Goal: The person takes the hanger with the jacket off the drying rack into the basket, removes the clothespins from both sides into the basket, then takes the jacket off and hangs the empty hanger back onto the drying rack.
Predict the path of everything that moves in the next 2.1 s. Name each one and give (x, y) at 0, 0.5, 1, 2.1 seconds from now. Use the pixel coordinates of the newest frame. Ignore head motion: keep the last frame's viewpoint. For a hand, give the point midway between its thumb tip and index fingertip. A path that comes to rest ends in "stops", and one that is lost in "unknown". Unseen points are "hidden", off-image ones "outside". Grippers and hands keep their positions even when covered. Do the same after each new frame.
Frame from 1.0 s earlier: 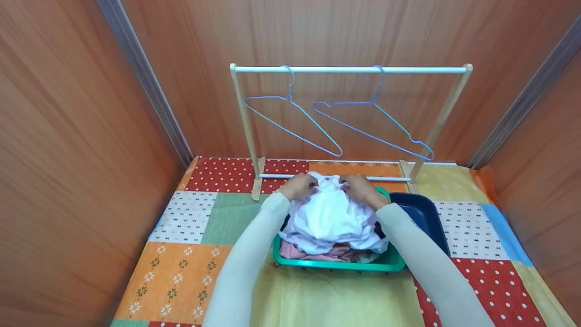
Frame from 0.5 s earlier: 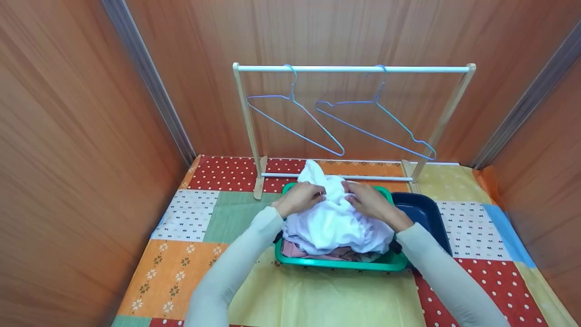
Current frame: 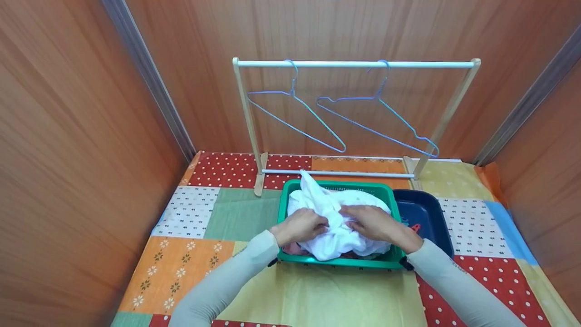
left hand: (325, 230) (325, 229) (318, 192) (321, 220)

